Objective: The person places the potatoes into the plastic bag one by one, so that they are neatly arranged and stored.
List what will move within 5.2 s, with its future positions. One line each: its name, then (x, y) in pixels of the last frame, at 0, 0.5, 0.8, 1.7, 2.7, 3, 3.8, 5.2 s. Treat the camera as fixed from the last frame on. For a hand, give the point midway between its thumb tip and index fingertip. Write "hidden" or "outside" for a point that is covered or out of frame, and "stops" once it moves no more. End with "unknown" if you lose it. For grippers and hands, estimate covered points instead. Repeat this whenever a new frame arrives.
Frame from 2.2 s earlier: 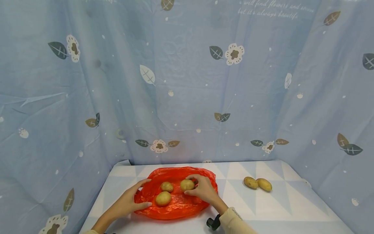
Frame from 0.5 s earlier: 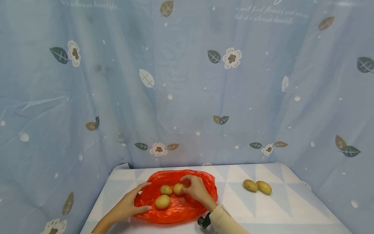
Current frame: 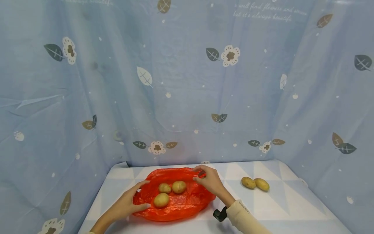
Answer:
right hand: (191, 175) (204, 175) (213, 175) (235, 178) (249, 180) (253, 179) (260, 183) (259, 179)

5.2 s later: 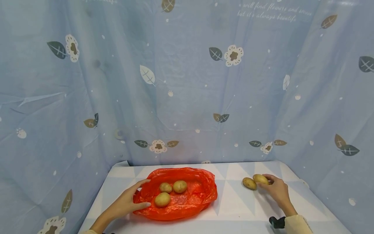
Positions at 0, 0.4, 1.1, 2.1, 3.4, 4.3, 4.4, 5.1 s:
yellow potato: (261, 180) (258, 178) (248, 177) (233, 177) (218, 180) (208, 183) (208, 184) (196, 189)
right hand: (260, 180) (256, 179) (246, 178) (231, 178) (215, 181) (206, 184) (205, 184) (193, 190)

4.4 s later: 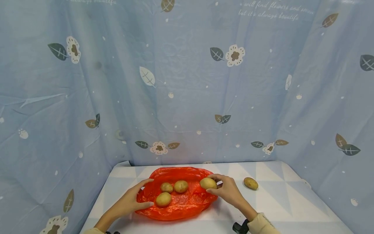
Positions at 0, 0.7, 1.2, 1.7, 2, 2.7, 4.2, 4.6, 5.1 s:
yellow potato: (209, 184) (197, 189) (190, 193) (186, 196) (184, 197) (181, 199) stops
right hand: (206, 184) (194, 190) (186, 194) (182, 197) (180, 198) (177, 200) (208, 181) (219, 181) (231, 180)

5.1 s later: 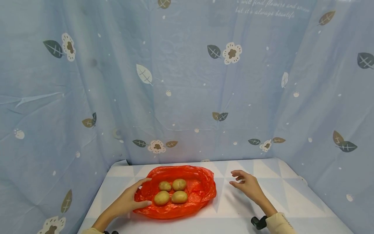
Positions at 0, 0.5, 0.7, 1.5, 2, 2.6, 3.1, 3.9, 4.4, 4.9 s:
brownish yellow potato: (248, 180) (248, 180) (248, 180) (249, 181) (249, 180) (248, 181) (249, 180) (244, 178) (238, 178) (232, 176)
right hand: (229, 178) (240, 179) (242, 180) (247, 181) (247, 180) (246, 181) (246, 179) (241, 178) (234, 177) (228, 176)

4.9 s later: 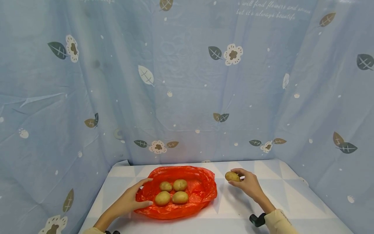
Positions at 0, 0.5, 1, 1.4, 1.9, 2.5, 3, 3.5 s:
brownish yellow potato: (233, 177) (226, 177) (219, 179) (214, 180) (207, 183) (200, 185) (196, 190) (195, 191)
right hand: (229, 177) (222, 177) (215, 179) (210, 181) (202, 183) (195, 186) (191, 191) (190, 192)

